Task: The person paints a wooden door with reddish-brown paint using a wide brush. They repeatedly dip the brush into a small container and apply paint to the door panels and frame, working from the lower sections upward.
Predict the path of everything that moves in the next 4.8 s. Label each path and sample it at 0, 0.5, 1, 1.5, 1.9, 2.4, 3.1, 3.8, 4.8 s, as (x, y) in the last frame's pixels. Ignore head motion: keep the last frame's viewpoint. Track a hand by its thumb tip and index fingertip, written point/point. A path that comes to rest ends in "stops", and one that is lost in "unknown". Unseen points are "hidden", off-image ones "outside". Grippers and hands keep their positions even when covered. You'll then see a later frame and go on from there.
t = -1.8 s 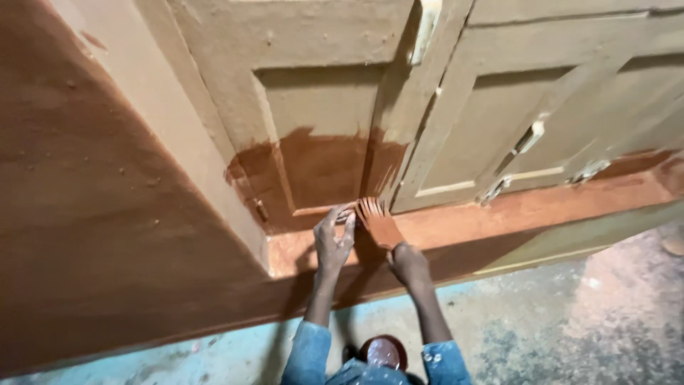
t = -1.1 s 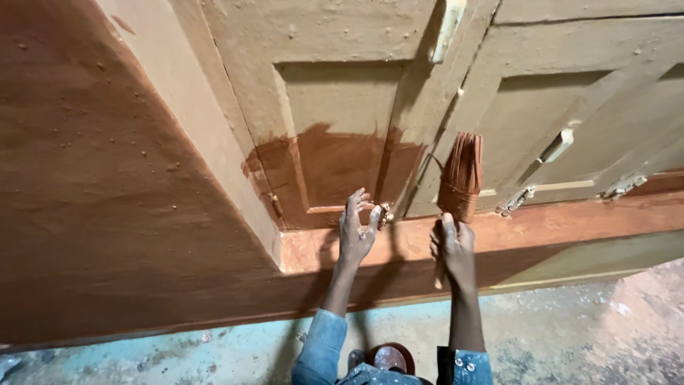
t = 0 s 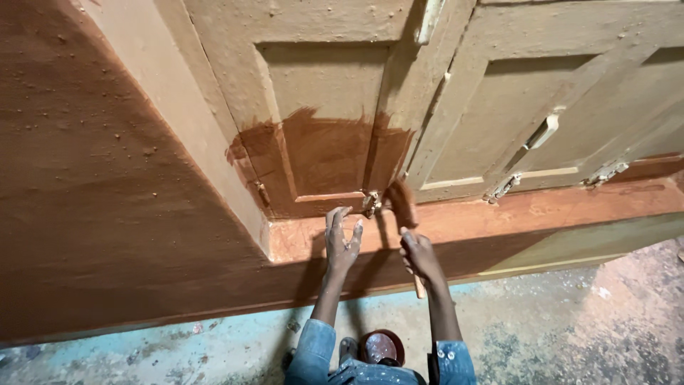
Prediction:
wide paint brush: (407, 219) (400, 205) (384, 242) (406, 217) (375, 244) (387, 229) (373, 248) (368, 219) (351, 199)
left hand: (359, 223)/(350, 207) (355, 226)/(347, 209) (345, 226)/(339, 210) (349, 231)/(345, 221) (341, 229)/(338, 220) (342, 231)/(340, 223) (342, 231)/(338, 223) (313, 230)/(308, 219) (266, 197)/(253, 175)
right hand: (405, 230)/(408, 247) (393, 219)/(398, 238) (381, 252)/(383, 266) (396, 239)/(398, 251) (371, 260)/(379, 273) (384, 244)/(388, 262) (373, 257)/(378, 273) (359, 237)/(361, 253) (340, 220)/(339, 226)

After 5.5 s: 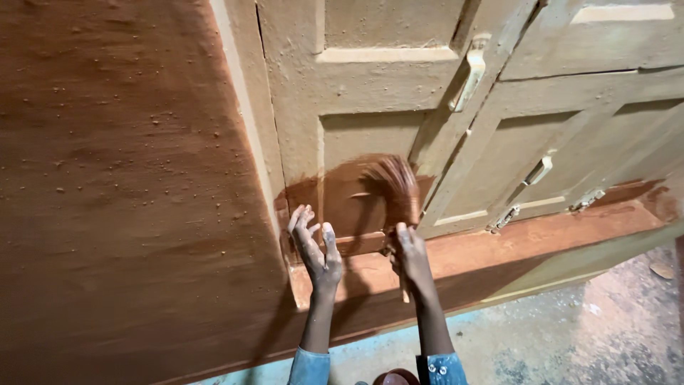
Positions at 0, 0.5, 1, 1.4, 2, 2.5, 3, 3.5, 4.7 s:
wide paint brush: (405, 209) (371, 208) (330, 228) (314, 196) (285, 219) (302, 239) (316, 166) (314, 253) (316, 257)
left hand: (327, 224)/(308, 207) (347, 239)/(301, 199) (310, 243)/(270, 222) (300, 247)/(268, 228) (286, 254)/(251, 239) (294, 258)/(269, 242) (290, 250)/(275, 230) (290, 242)/(272, 222) (289, 239)/(268, 216)
right hand: (403, 223)/(395, 240) (360, 228)/(365, 245) (336, 246)/(347, 260) (319, 207)/(323, 221) (288, 241)/(293, 256) (313, 248)/(316, 264) (333, 194)/(311, 208) (324, 267)/(323, 286) (322, 258)/(328, 276)

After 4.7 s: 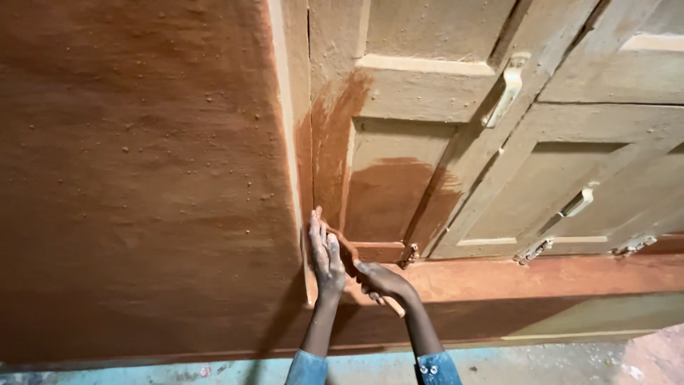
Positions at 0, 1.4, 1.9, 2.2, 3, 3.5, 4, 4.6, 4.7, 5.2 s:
wide paint brush: (351, 257) (376, 238) (413, 203) (466, 217) (402, 206) (466, 189) (355, 183) (509, 186) (481, 187) (440, 260)
left hand: (331, 233)/(314, 209) (350, 226)/(342, 206) (363, 187)/(366, 163) (358, 189)/(360, 164) (347, 172)/(345, 148) (343, 166)/(334, 141) (349, 161)/(335, 133) (452, 178)/(452, 155) (453, 175)/(456, 153) (444, 187)/(447, 174)
right hand: (356, 258)/(359, 277) (391, 249)/(388, 270) (421, 220)/(407, 232) (453, 235)/(436, 236) (412, 223)/(409, 239) (453, 209)/(435, 210) (357, 211)/(354, 228) (502, 213)/(505, 223) (476, 209)/(485, 218) (443, 267)/(448, 275)

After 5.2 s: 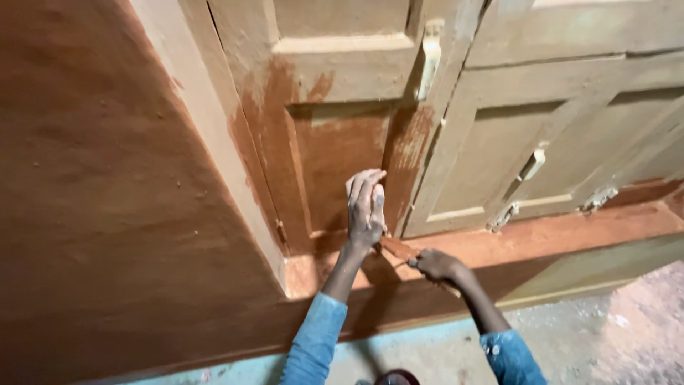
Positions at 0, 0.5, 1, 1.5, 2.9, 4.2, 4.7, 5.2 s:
wide paint brush: (406, 255) (484, 130) (430, 202) (412, 268) (400, 268) outside (415, 358) (393, 380)
left hand: (379, 185)/(383, 171) (381, 180)/(387, 168) (395, 194)/(395, 177) (395, 219)/(392, 202) (388, 230)/(386, 216) outside (391, 366)/(370, 339) (358, 360)/(353, 349)
right hand: (409, 261)/(416, 268) (488, 150)/(487, 172) (436, 215)/(431, 236) (410, 259)/(411, 277) (401, 270)/(396, 285) outside (417, 367)/(415, 375) outside/(406, 383)

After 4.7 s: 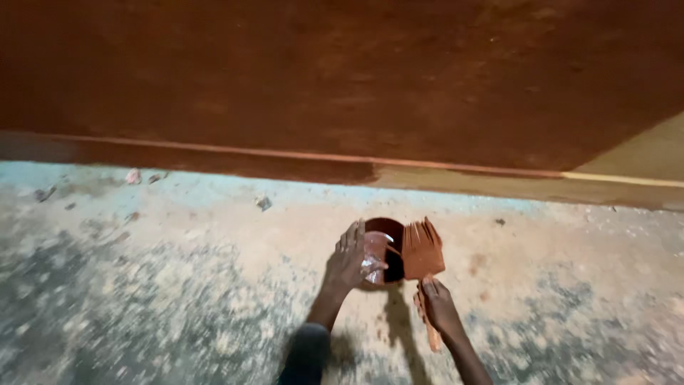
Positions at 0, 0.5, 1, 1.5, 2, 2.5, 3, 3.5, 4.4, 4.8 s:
wide paint brush: (424, 263) (380, 288) (371, 292) (377, 276) (417, 295) (422, 296) (412, 301) (432, 273) outside hidden
left hand: (384, 266)/(358, 220) (334, 252)/(331, 239) (349, 266)/(340, 252) (346, 292)/(330, 262) (337, 265)/(318, 268) (361, 277)/(344, 250) (366, 284)/(354, 250) (388, 268)/(372, 229) unknown
right hand: (425, 275)/(418, 288) (396, 300)/(398, 296) (378, 291)/(381, 292) (394, 280)/(393, 272) (450, 304)/(435, 290) (454, 313)/(444, 299) (428, 312)/(436, 326) (451, 290)/(450, 311) outside unknown

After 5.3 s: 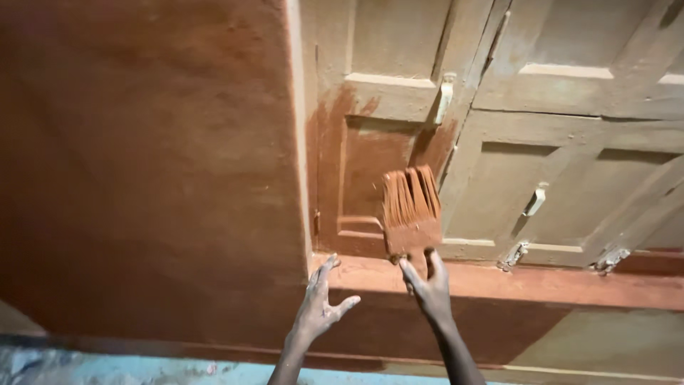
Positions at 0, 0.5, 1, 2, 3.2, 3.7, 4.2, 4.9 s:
wide paint brush: (413, 230) (391, 169) (437, 184) (467, 188) (449, 170) (412, 230) (405, 210) (409, 168)
left hand: (358, 299)/(333, 256) (343, 220)/(332, 180) (357, 176)/(351, 151) (382, 156)/(379, 139) (389, 162)/(385, 145) (381, 173)/(376, 151) (340, 150)/(332, 132) (329, 142)/(322, 123)
right hand: (403, 262)/(411, 261) (386, 189)/(392, 196) (421, 206)/(427, 208) (446, 205)/(450, 209) (438, 194)/(441, 201) (405, 247)/(408, 255) (387, 231)/(393, 236) (387, 183)/(405, 178)

